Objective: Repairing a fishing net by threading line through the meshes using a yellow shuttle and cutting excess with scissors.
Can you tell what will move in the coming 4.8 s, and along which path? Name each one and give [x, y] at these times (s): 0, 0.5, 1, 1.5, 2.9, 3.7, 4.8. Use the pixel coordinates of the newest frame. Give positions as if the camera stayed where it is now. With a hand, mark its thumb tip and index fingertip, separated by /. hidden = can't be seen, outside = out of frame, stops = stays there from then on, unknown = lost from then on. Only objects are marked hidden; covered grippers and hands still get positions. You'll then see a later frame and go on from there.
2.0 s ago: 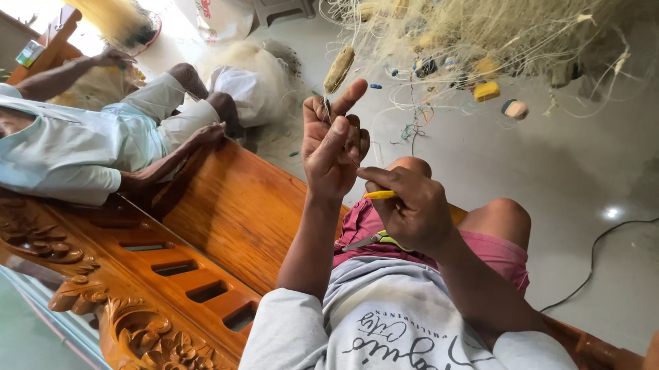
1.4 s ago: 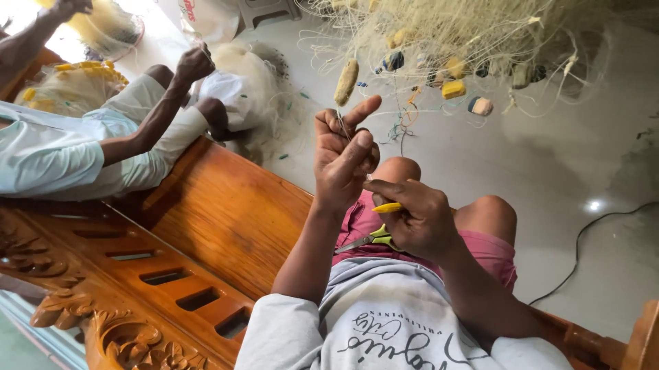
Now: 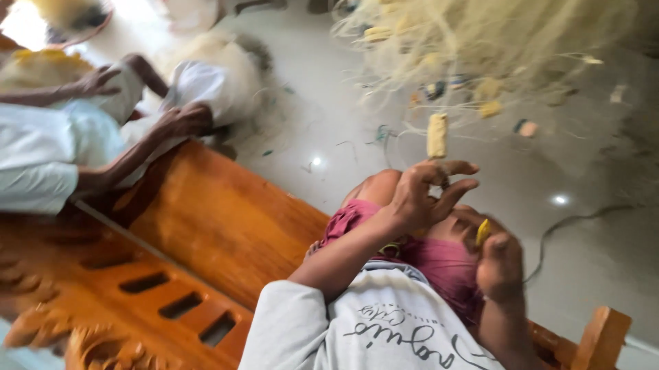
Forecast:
yellow netting shuttle: [483, 232] [538, 213] [493, 175] [489, 162] [619, 230] [476, 208] [449, 149]
pale nylon fishing net with floats: [474, 51] [452, 60] [457, 63] [462, 63] [467, 45] [462, 60] [488, 62]
left hand: [476, 182]/[442, 187] [443, 155]/[408, 150] [442, 163]/[409, 160] [447, 168]/[416, 161] [411, 143]/[383, 138] [444, 182]/[450, 161] [393, 163]/[395, 169]
right hand: [505, 239]/[458, 212] [543, 198]/[532, 196] [504, 171]/[500, 160] [495, 166]/[506, 144] [614, 256]/[594, 230] [474, 225]/[448, 214] [455, 162]/[460, 149]

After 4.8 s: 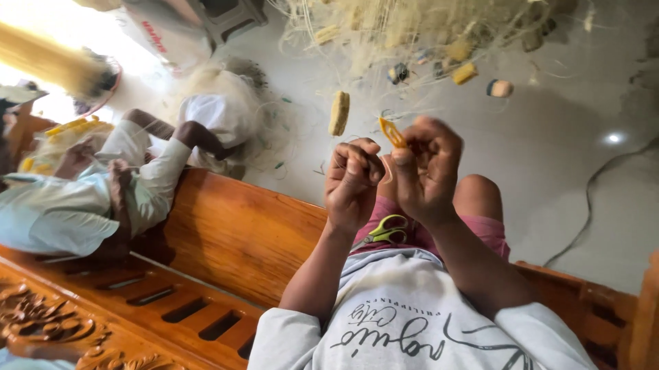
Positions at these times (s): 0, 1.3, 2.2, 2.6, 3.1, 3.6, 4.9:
yellow netting shuttle: [393, 135] [386, 202] [409, 161] [394, 206] [424, 186] [448, 144] [398, 170]
pale nylon fishing net with floats: [417, 36] [409, 44] [395, 33] [394, 22] [407, 26] [403, 16] [401, 21]
left hand: [353, 159]/[358, 163] [354, 163]/[349, 164] [359, 163]/[353, 163] [377, 157]/[361, 161] [364, 160]/[356, 167] [359, 153]/[349, 164] [363, 148]/[346, 154]
right hand: [402, 146]/[406, 132] [399, 214]/[400, 181] [421, 167]/[421, 160] [410, 206]/[408, 193] [444, 188]/[445, 161] [468, 152]/[472, 139] [410, 182]/[407, 176]

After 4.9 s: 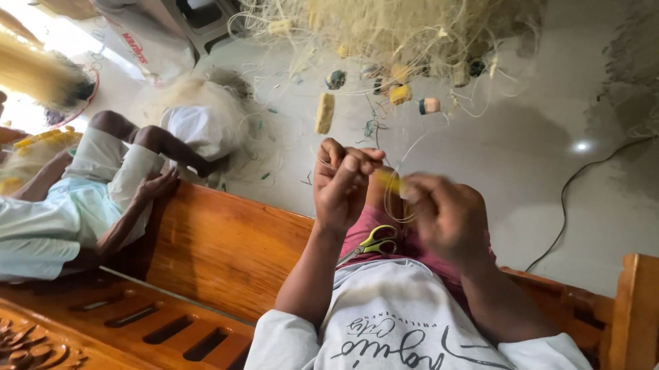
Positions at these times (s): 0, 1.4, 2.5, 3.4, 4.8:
yellow netting shuttle: [391, 182] [555, 221] [386, 262] [415, 272] [401, 140]
pale nylon fishing net with floats: [391, 41] [393, 50] [364, 48] [377, 52] [377, 50]
left hand: [357, 161]/[340, 168] [335, 164]/[321, 173] [340, 174]/[320, 177] [348, 182]/[339, 180] [326, 156]/[323, 170]
right hand: [403, 193]/[400, 188] [527, 240]/[513, 207] [377, 262]/[365, 254] [408, 273]/[395, 261] [387, 164]/[382, 124]

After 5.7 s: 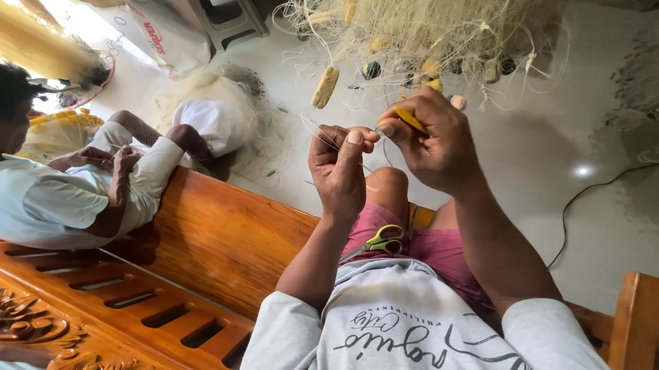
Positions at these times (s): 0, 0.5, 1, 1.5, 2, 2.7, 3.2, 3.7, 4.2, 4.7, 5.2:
yellow netting shuttle: [410, 119] [439, 112] [386, 148] [588, 172] [432, 236] [448, 208] [389, 148] [387, 118] [487, 130] [426, 230] [404, 171]
pale nylon fishing net with floats: [417, 39] [413, 37] [404, 34] [396, 31] [405, 37] [420, 48] [409, 36] [395, 24] [392, 33] [410, 44] [417, 45]
left hand: [358, 133]/[352, 148] [355, 130]/[347, 146] [386, 132]/[376, 145] [354, 113]/[345, 119] [395, 123]/[362, 124] [352, 131]/[358, 134] [317, 141]/[328, 145] [337, 136]/[348, 141] [375, 139]/[382, 144] [384, 165]/[380, 159] [367, 159]/[361, 152]
right hand: [382, 126]/[385, 117] [415, 131]/[420, 99] [390, 152]/[394, 123] [553, 192]/[571, 198] [425, 243]/[416, 236] [434, 218]/[427, 213] [404, 154]/[403, 146] [398, 121]/[396, 121] [434, 129]/[437, 112] [431, 248]/[418, 238] [420, 177]/[409, 163]

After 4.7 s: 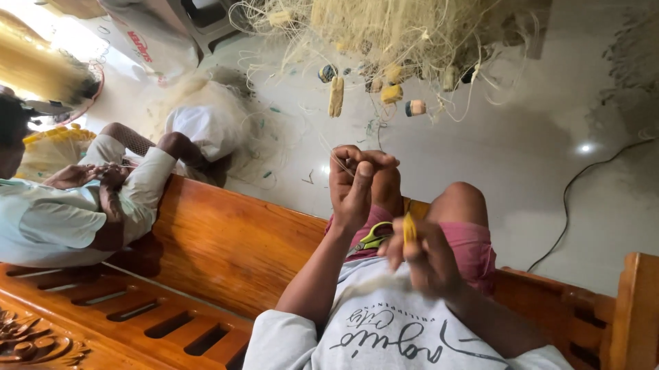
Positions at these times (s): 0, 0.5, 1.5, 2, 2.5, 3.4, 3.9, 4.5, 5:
yellow netting shuttle: [410, 230] [385, 170] [394, 224] [384, 253] [392, 262] [410, 156] [379, 187] [431, 192] [445, 245]
pale nylon fishing net with floats: [381, 41] [388, 41] [370, 48] [364, 54] [365, 56] [407, 59] [396, 52] [398, 44] [401, 51]
left hand: [364, 166]/[361, 160] [348, 160]/[342, 154] [328, 169]/[319, 163] [336, 181]/[335, 171] [347, 187]/[341, 180] [344, 169]/[343, 173] [374, 164]/[371, 168] [358, 147]/[352, 146] [363, 148]/[351, 150]
right hand: [415, 249]/[402, 239] [402, 176]/[390, 162] [388, 226]/[381, 216] [375, 250]/[364, 243] [381, 260]/[372, 259] [415, 159]/[411, 137] [383, 182]/[389, 160] [416, 206]/[412, 189] [418, 247]/[409, 238]

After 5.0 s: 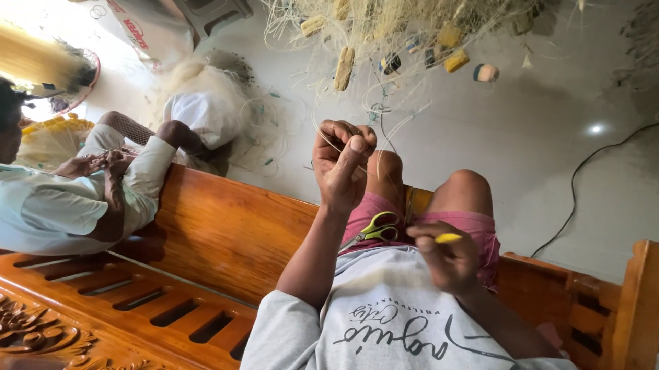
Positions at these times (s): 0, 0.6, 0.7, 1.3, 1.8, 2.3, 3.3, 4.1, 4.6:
yellow netting shuttle: [447, 238] [435, 256] [422, 244] [392, 174] [358, 129] [421, 187] [390, 173] [404, 194] [377, 228]
pale nylon fishing net with floats: [402, 33] [409, 40] [408, 37] [386, 29] [369, 17] [361, 16] [396, 39] [379, 43] [368, 49]
left hand: [361, 140]/[348, 141] [376, 148]/[362, 134] [367, 142]/[365, 128] [286, 156]/[297, 158] [293, 144]/[303, 150] [353, 137]/[360, 141] [349, 166]/[342, 161] [339, 162]/[327, 156] [332, 174]/[328, 165]
right hand: [419, 240]/[410, 231] [403, 259]/[395, 256] [400, 245]/[390, 241] [410, 178]/[394, 170] [370, 136]/[368, 136] [388, 176]/[403, 150] [408, 180]/[395, 166] [397, 204]/[397, 190] [377, 232]/[365, 223]

